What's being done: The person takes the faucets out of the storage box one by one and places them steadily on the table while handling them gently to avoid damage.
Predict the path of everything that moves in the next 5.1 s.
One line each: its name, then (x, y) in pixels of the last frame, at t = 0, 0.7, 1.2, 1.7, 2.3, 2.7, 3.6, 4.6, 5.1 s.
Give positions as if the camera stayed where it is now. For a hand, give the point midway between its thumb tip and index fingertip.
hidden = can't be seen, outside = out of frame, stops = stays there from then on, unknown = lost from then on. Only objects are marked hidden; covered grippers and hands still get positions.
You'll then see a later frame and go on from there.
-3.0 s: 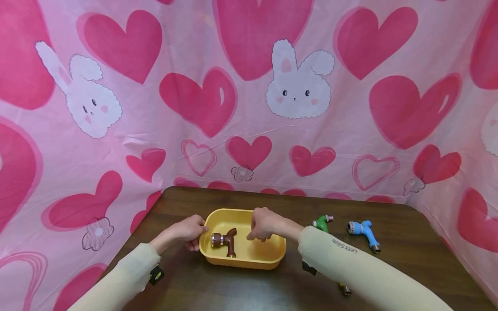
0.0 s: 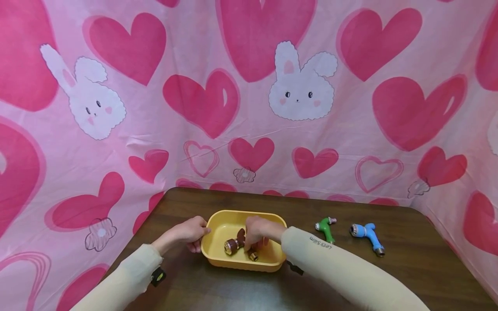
brown faucet: (241, 244) (241, 245) (241, 245) (242, 243) (244, 243) (245, 242) (245, 240) (250, 239) (252, 238)
right hand: (247, 250) (247, 250) (247, 251) (250, 249) (250, 250) (252, 250) (252, 248) (257, 248) (259, 248)

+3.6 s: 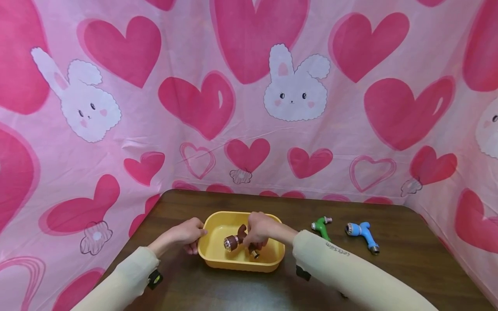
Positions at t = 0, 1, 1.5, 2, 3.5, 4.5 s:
brown faucet: (242, 240) (247, 239) (249, 239) (252, 236) (266, 236) (276, 238)
right hand: (248, 249) (254, 248) (256, 248) (259, 247) (274, 246) (284, 249)

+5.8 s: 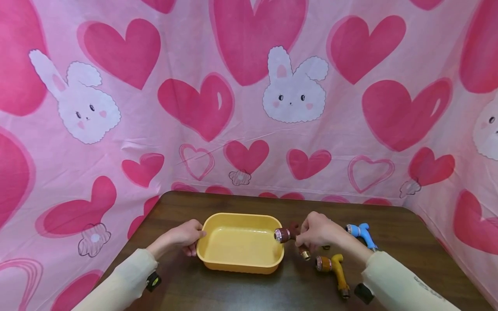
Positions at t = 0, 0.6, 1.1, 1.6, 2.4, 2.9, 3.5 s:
brown faucet: (293, 235) (299, 238) (306, 241) (315, 244) (327, 248) (333, 250) (344, 254)
right hand: (301, 248) (309, 251) (317, 254) (327, 259) (341, 264) (348, 264) (358, 270)

